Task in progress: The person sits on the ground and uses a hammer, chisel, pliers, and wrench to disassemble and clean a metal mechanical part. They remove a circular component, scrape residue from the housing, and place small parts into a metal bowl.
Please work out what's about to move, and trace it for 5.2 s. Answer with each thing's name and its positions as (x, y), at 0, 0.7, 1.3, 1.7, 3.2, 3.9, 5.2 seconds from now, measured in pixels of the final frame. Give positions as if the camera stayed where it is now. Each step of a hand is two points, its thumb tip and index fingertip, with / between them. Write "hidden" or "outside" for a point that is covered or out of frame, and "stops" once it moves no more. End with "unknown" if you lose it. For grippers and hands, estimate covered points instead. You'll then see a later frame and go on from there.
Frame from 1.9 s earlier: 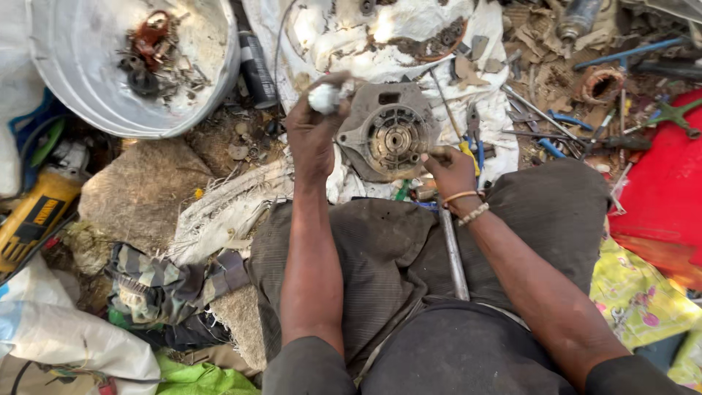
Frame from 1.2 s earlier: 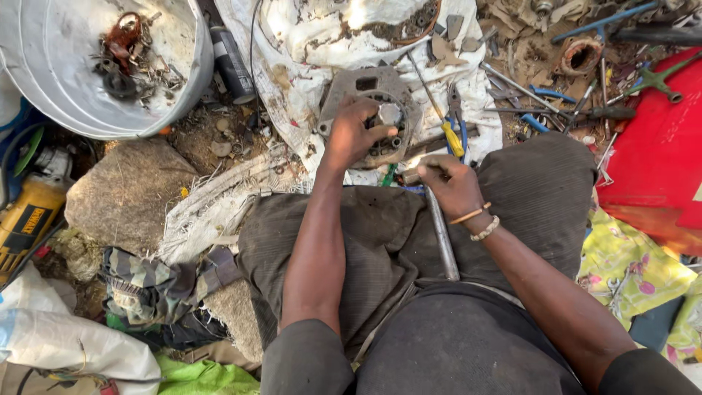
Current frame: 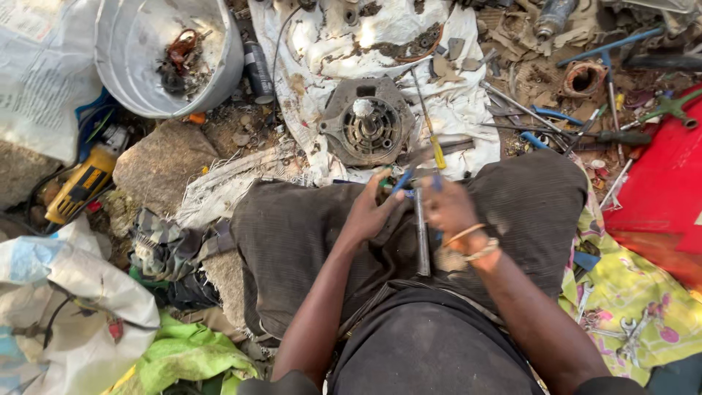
round ribbed metal cover: (369, 127) (369, 127) (369, 127) (369, 127) (369, 127) (369, 127) (387, 110)
steel chisel with flared head: (365, 113) (365, 113) (365, 113) (365, 113) (365, 113) (365, 113) (311, 63)
blue-handled pliers: (417, 176) (369, 157) (365, 139) (360, 133) (375, 136) (374, 130) (307, 104)
left hand: (397, 192)/(385, 173) (364, 164)/(342, 149) (373, 174)/(341, 132) (366, 173)/(340, 128) (351, 163)/(353, 122) (348, 159)/(350, 118) (330, 126)/(316, 113)
right hand: (427, 180)/(423, 186) (386, 145)/(373, 152) (382, 203)/(383, 185) (463, 151)/(471, 133) (363, 373)/(372, 334) (463, 236)/(459, 230) (384, 160)/(370, 132)

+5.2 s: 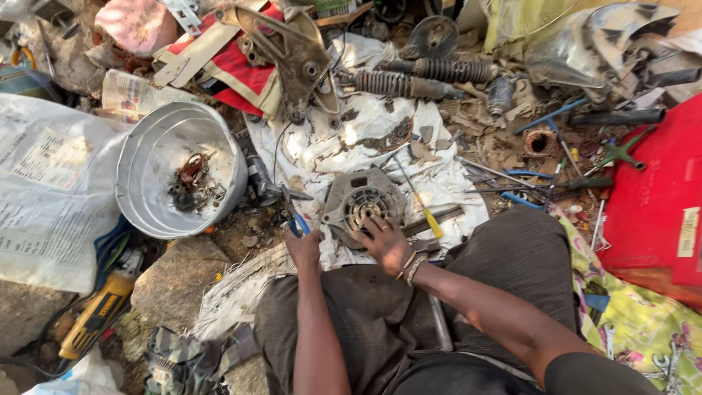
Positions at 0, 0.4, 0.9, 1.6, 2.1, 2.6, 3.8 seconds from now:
round ribbed metal cover: (366, 211) (381, 201) (437, 172) (435, 165) stops
blue-handled pliers: (295, 217) (299, 214) (306, 217) (298, 208) (300, 244) (291, 221) (304, 226)
left hand: (319, 230)/(304, 220) (321, 230)/(301, 221) (325, 237)/(304, 227) (308, 218)/(295, 213) (298, 241)/(289, 242) (292, 228)/(288, 231) (399, 259)/(399, 246)
right hand: (373, 252)/(355, 229) (389, 232)/(390, 213) (435, 208)/(440, 198) (566, 325)/(544, 349) (530, 355)/(520, 392) (518, 334)/(520, 365) (543, 329)/(539, 361)

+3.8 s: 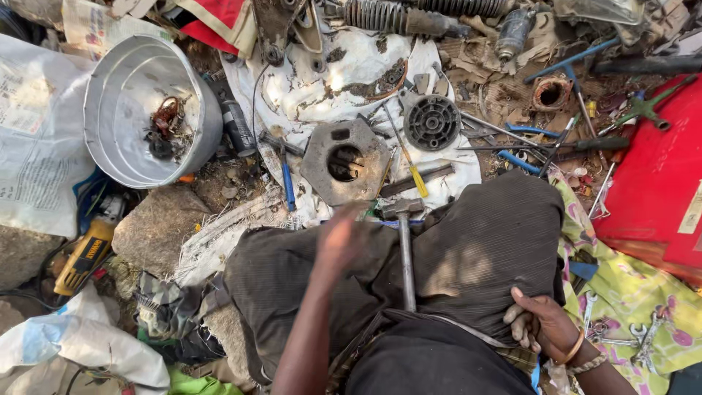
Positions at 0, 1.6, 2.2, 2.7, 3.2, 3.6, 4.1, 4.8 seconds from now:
carburetor with hose: hidden hidden hidden outside outside (390, 33) (355, 173) (355, 173)
left hand: (369, 222)/(370, 208) (315, 138)/(302, 148) (313, 134)/(302, 146) (314, 134)/(301, 148) (315, 134)/(302, 145) (315, 137)/(304, 151) (316, 137)/(303, 146) (316, 132)/(303, 143)
right hand: (519, 295)/(510, 325) outside (366, 57)/(373, 40) outside outside (400, 31)/(395, 50) unknown

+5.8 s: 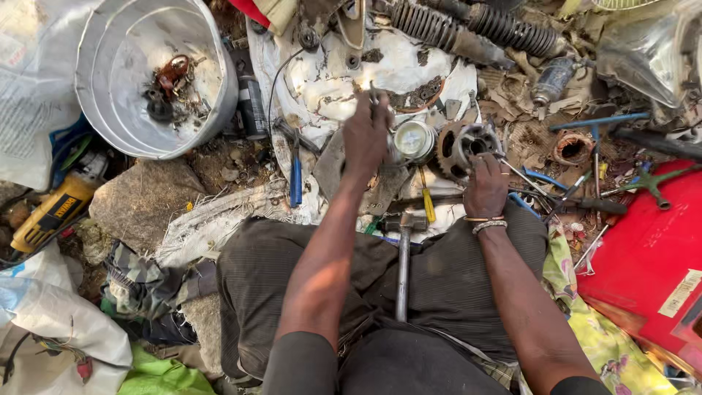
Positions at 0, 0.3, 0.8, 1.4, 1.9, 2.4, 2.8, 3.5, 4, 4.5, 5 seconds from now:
rusty sprocket with hub: (468, 149) (479, 157) (360, 177) (365, 181) (368, 185) (358, 182) (360, 174) (359, 173) (366, 173) (352, 160) (343, 162)
left hand: (383, 100)/(385, 100) (319, 112)/(297, 93) (329, 182)/(336, 185) (334, 186)/(335, 191) (330, 176)/(329, 166) (327, 174)/(321, 165) (334, 182)/(335, 177) (348, 189)/(335, 171) (355, 177)/(339, 166) (325, 168)/(321, 163) (313, 178)/(317, 175)
right hand: (477, 170)/(475, 157) (488, 169)/(489, 163) (375, 201)/(367, 190) (373, 208)/(366, 194) (397, 181)/(393, 178) (391, 192)/(397, 176) (383, 201)/(400, 179) (376, 222)/(399, 186) (380, 228)/(407, 187) (541, 327)/(546, 315) (576, 367)/(593, 362)

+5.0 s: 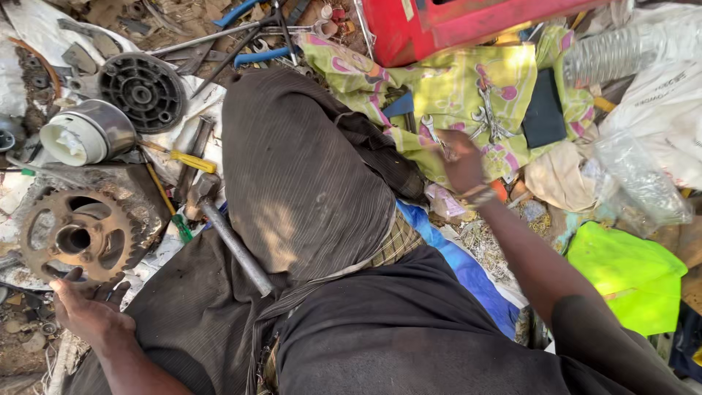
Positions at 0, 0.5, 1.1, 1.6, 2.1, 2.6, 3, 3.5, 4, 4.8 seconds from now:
rusty sprocket with hub: (77, 236) (77, 231) (81, 229) (93, 226) (81, 230) (83, 227) (85, 229) (75, 232) (73, 228) (72, 213)
small silver combination wrench: (432, 133) (437, 127) (295, 175) (119, 234) (119, 223) (115, 202) (119, 222) (129, 257) (129, 241) (345, 116)
left hand: (60, 289)/(75, 272) (57, 285)/(83, 268) (43, 268)/(39, 263) (52, 261)/(47, 263) (36, 265)/(30, 265) (48, 261)/(43, 260) (45, 262)/(44, 258) (56, 262)/(54, 262) (59, 259)/(58, 260) (46, 267)/(48, 258)
right hand: (432, 149)/(437, 133) (439, 141)/(443, 134) (369, 131)/(351, 123) (142, 240)/(125, 226) (143, 227)/(125, 217) (131, 190)/(110, 194) (140, 223)/(124, 217) (116, 254)/(116, 227) (119, 239)/(105, 220) (355, 138)/(351, 124)

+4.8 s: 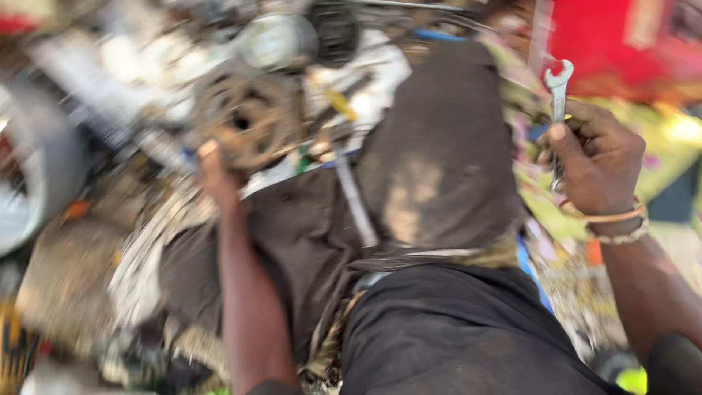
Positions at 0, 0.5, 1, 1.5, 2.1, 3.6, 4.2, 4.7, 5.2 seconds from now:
rusty sprocket with hub: (241, 117) (229, 116) (234, 115) (232, 120) (254, 113) (267, 119) (266, 100) (293, 127) (297, 137)
small silver combination wrench: (558, 110) (548, 137) (542, 152) (542, 152) hidden hidden hidden hidden hidden
silver combination wrench: hidden (629, 166) (532, 233) (626, 164) (298, 109) (320, 111) (307, 97) (305, 99) (309, 114)
left hand: (211, 152)/(210, 146) (209, 156)/(208, 150) (213, 154)/(217, 154) (215, 155)/(219, 150) (231, 133)/(221, 129) (260, 118)/(223, 118) (298, 112)/(289, 81) (298, 120)/(284, 117) (303, 139)/(293, 128)
right hand: (549, 135)/(548, 121) (631, 193)/(633, 188) (546, 185)/(545, 176) (632, 171)/(640, 172) (315, 118)/(314, 104) (340, 110)/(330, 99) (329, 101)/(327, 83) (310, 86)/(312, 80) (330, 102)/(327, 94)

